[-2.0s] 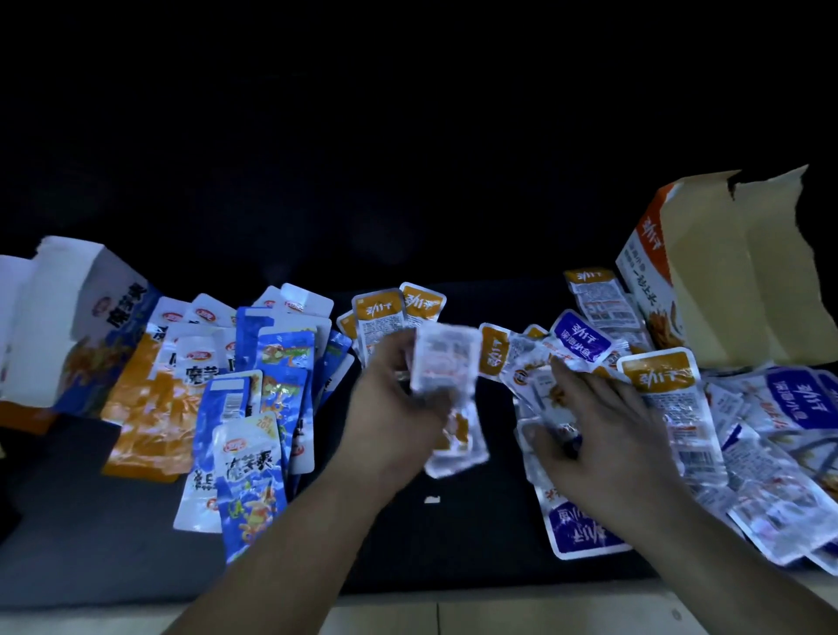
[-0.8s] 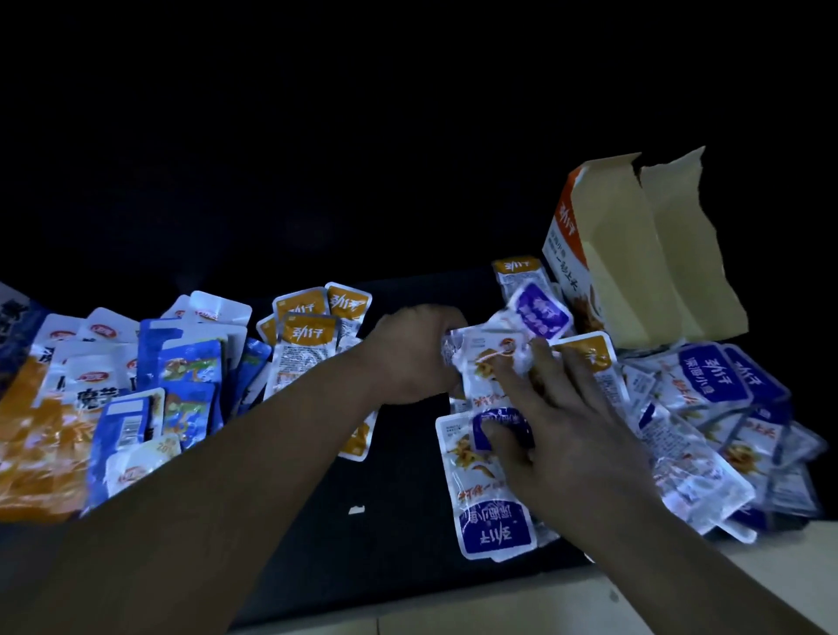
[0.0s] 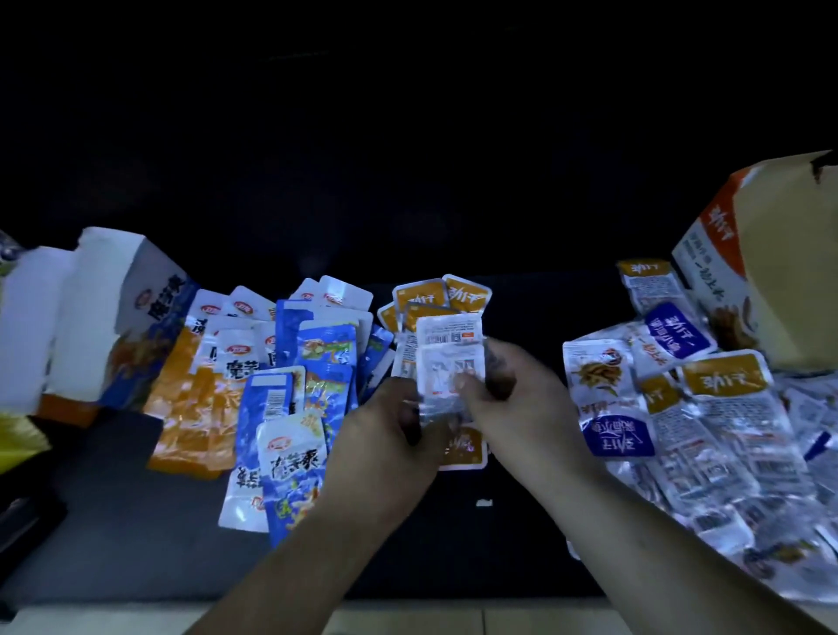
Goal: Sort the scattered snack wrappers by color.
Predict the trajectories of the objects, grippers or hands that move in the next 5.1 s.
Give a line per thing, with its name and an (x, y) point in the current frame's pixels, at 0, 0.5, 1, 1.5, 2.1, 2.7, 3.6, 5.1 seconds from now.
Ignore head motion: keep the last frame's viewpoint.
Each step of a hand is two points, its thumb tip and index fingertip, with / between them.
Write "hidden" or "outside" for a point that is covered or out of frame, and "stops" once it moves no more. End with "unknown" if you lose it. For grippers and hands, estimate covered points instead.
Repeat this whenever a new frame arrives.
pair of orange snack packets: (450, 367) (444, 409) (427, 415) stops
purple-and-white snack packet: (608, 397) (608, 397) (608, 397) (608, 397) (585, 431) (644, 431) (580, 371) (513, 319)
purple-and-white snack packet: (635, 505) (635, 505) (635, 505) (627, 517) (608, 515) (574, 446) (530, 360) (561, 331)
purple-and-white snack packet: (659, 339) (659, 339) (659, 339) (659, 339) (659, 339) (659, 339) (536, 311) (546, 283)
orange-and-white snack packet: (681, 439) (681, 439) (681, 439) (681, 439) (681, 439) hidden hidden (660, 364)
left hand: (448, 420)/(432, 395) (440, 441)/(432, 386) (645, 555)/(612, 456) (657, 561)/(618, 464) (613, 525)/(617, 446) (665, 426)/(674, 365) (546, 387)/(540, 351) (687, 444)/(647, 382)
right hand: (462, 372)/(472, 335) (494, 397)/(493, 349) (757, 501)/(743, 466) (728, 449)/(763, 388) (677, 459)/(663, 382) (660, 449)/(672, 365) (601, 356)/(639, 308) (717, 474)/(755, 402)

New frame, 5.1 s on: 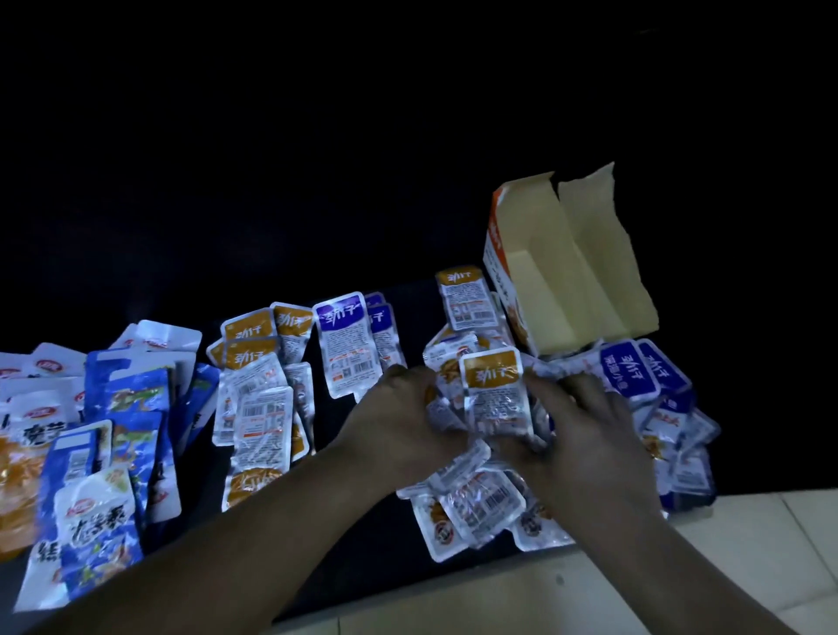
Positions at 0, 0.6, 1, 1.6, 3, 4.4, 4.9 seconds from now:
orange-and-white snack packet: (495, 391) (422, 435) (404, 440) (381, 465) (224, 490) (191, 542) (212, 536)
orange-and-white snack packet: (452, 364) (482, 374) (452, 431) (432, 414) (321, 419) (216, 444) (225, 433)
left hand: (466, 432)/(442, 381) (440, 498)/(430, 441) (407, 481)/(417, 437) (416, 475)/(416, 420) (229, 473)/(227, 448) (245, 515)/(231, 445) (255, 492)/(246, 451)
right hand: (501, 453)/(526, 385) (478, 407)/(487, 331) (445, 446)/(449, 397) (437, 423)/(448, 370) (324, 433)/(321, 371) (305, 495)/(287, 435) (300, 494)/(278, 427)

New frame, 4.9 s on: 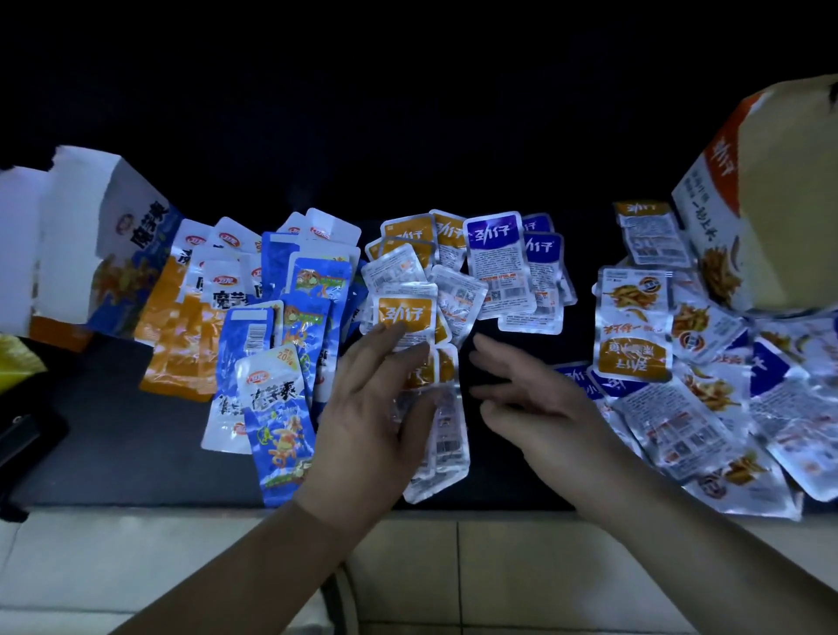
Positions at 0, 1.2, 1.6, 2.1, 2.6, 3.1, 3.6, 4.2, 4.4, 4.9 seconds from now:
orange snack packet with fish picture: (634, 323) (584, 378) (455, 336) (418, 293) (426, 297) stops
orange snack packet with fish picture: (697, 327) (697, 327) (697, 327) (632, 284) (648, 286) (393, 320) (375, 316) stops
pair of purple snack packets: (585, 389) (585, 389) (585, 389) (585, 389) (585, 389) (585, 389) (583, 382) (636, 402) (563, 385) (526, 347)
purple-and-white snack packet: hidden hidden hidden hidden hidden (729, 335) (729, 335) (729, 335) (683, 351) (698, 314)
left hand: (429, 390)/(422, 349) (594, 398)/(580, 308) (452, 345)/(438, 301) (428, 312)/(417, 281) (590, 335)/(585, 316) (398, 299)/(372, 264) (549, 434)/(562, 393) (593, 417)/(616, 362) (535, 380)/(549, 322) (515, 372)/(517, 302)
right hand: (480, 400)/(470, 329) (629, 372)/(646, 320) (556, 359)/(562, 316) (612, 333)/(624, 290) (616, 334)/(659, 282) (557, 431)/(605, 372) (584, 415)/(578, 361) (689, 391)/(676, 349) (638, 396)/(678, 327) (658, 337)/(674, 267)

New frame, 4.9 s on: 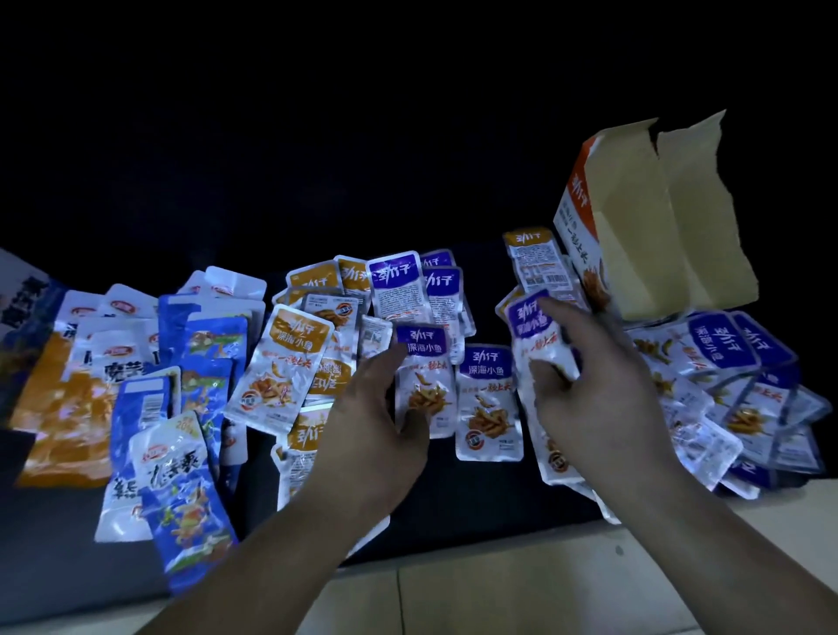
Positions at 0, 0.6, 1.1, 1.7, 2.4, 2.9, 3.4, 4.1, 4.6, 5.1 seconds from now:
pair of purple snack packets: (427, 382) (418, 395) (453, 346) (453, 346) (453, 346) hidden hidden hidden hidden hidden
purple-and-white snack packet: (541, 343) (452, 410) (442, 383) stops
orange-and-white snack packet: hidden hidden (547, 258) (552, 278) (574, 339) (643, 422) (660, 407) (579, 418) (665, 382) (613, 364)
purple-and-white snack packet: hidden (627, 415) (621, 409) (614, 403) (582, 431) (554, 413) (570, 359) (448, 497) stops
orange-and-white snack packet: hidden hidden hidden hidden (565, 288) (565, 288) (565, 288) (565, 288) (559, 287) (525, 288)
left hand: (419, 409)/(413, 340) (411, 448)/(436, 384) (489, 423)/(492, 361) (568, 365)/(564, 304) (541, 374)/(586, 348) (570, 448)/(525, 331) (538, 362)/(549, 315) (483, 364)/(486, 320) (560, 309)/(538, 296) (514, 307)/(499, 307)
right hand: (537, 360)/(538, 295) (470, 428)/(460, 353) (551, 382)/(536, 365) (623, 426)/(638, 385) (594, 324)/(586, 319) (622, 401)/(660, 316) (636, 386)/(680, 316) (568, 394)/(589, 326) (653, 385)/(663, 354) (632, 384)/(650, 363)

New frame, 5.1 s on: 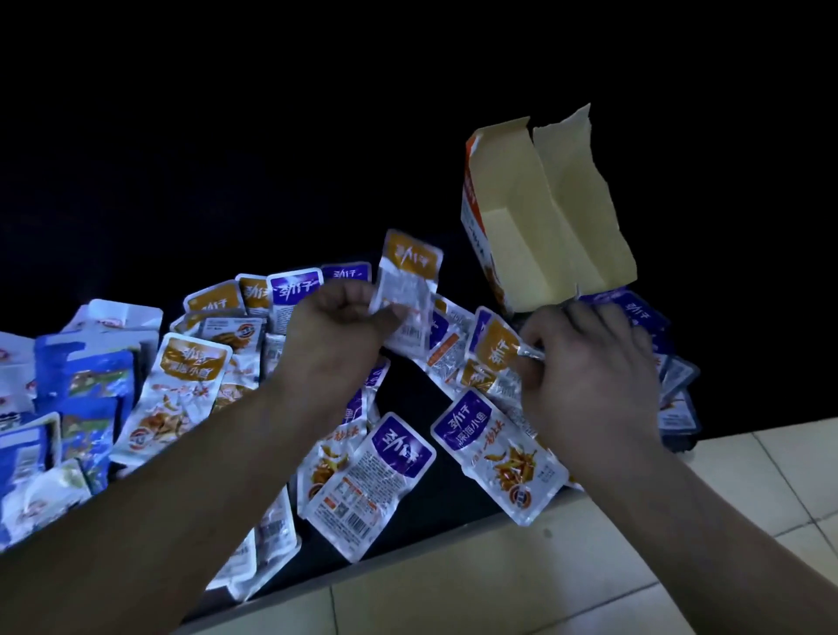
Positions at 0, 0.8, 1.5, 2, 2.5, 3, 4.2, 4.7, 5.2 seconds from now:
orange-and-white snack packet: (498, 357) (388, 435) (318, 437) (210, 437) (236, 410) hidden (239, 405) stops
orange-and-white snack packet: (406, 292) (233, 444) (243, 416) (181, 443) (232, 398) hidden hidden hidden hidden
purple snack packet with fish picture: (482, 323) (416, 346) (339, 373) (324, 444) (343, 475) (343, 475) (343, 475) (343, 475) hidden
purple-and-white snack packet: (445, 343) (445, 343) (445, 343) (445, 343) (445, 343) (445, 343) (261, 441) (325, 487) (270, 483)
orange-and-white snack packet: hidden (458, 309) (458, 309) (458, 309) (458, 309) (458, 309) (418, 380) (415, 374) (182, 452)
left hand: (402, 311)/(390, 313) (246, 467)/(220, 420) (295, 466)/(285, 427) (196, 449)/(174, 430) (275, 474)/(275, 436) (441, 368)/(444, 269) (233, 455)/(224, 448) (278, 458)/(264, 412) (172, 485)/(135, 445)
right hand: (526, 373)/(537, 351) (382, 409)/(379, 406) (296, 422)/(329, 386) (315, 442)/(320, 426) (350, 444)/(349, 405) (500, 405)/(497, 373) (387, 366)/(380, 365) (399, 369)/(392, 376) (254, 448)/(269, 398)

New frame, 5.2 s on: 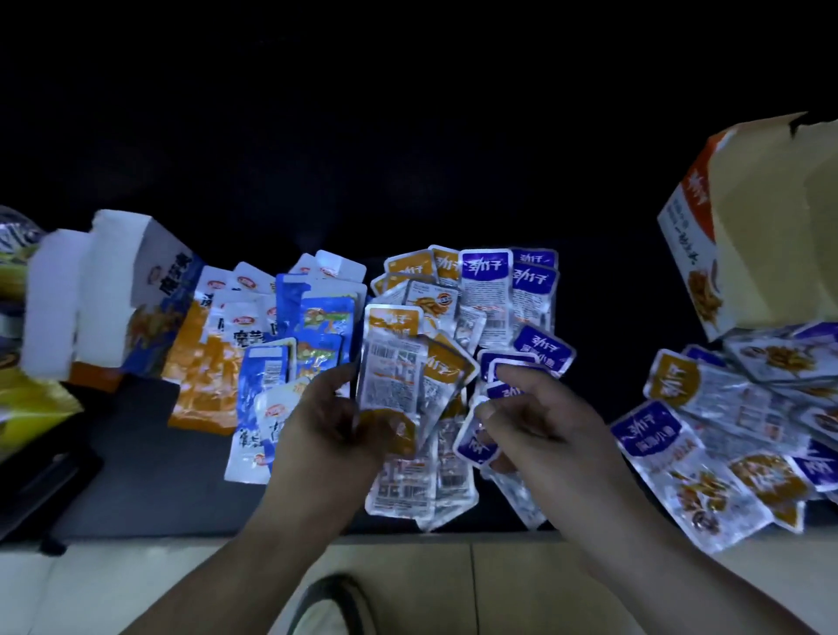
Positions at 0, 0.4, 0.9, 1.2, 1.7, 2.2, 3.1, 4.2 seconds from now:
purple-and-white snack packet: (482, 439) (486, 440) (498, 456) hidden hidden hidden hidden hidden
orange-and-white snack packet: (392, 393) (411, 420) stops
purple snack packet with fish picture: (689, 474) (689, 474) (707, 480) (694, 458) (525, 460) (531, 429) (524, 469) (524, 469)
purple-and-white snack packet: hidden hidden hidden hidden (643, 424) (638, 420) (551, 429) (551, 429)
bunch of orange snack packets: (766, 477) (766, 477) (766, 477) (766, 477) (766, 477) (766, 477) (749, 471) (752, 415)
left hand: (395, 419)/(371, 379) (463, 452)/(452, 401) (700, 499)/(667, 402) (683, 478)/(652, 372) (501, 503)/(494, 432) (507, 472)/(493, 410) (691, 494)/(687, 420) (771, 415)/(796, 384)
right hand: (485, 405)/(493, 363) (491, 420)/(488, 394) (778, 504)/(788, 487) (801, 492)/(806, 450) (616, 490)/(647, 459) (605, 463)/(646, 432) (792, 483)/(806, 447) (797, 465)/(821, 404)

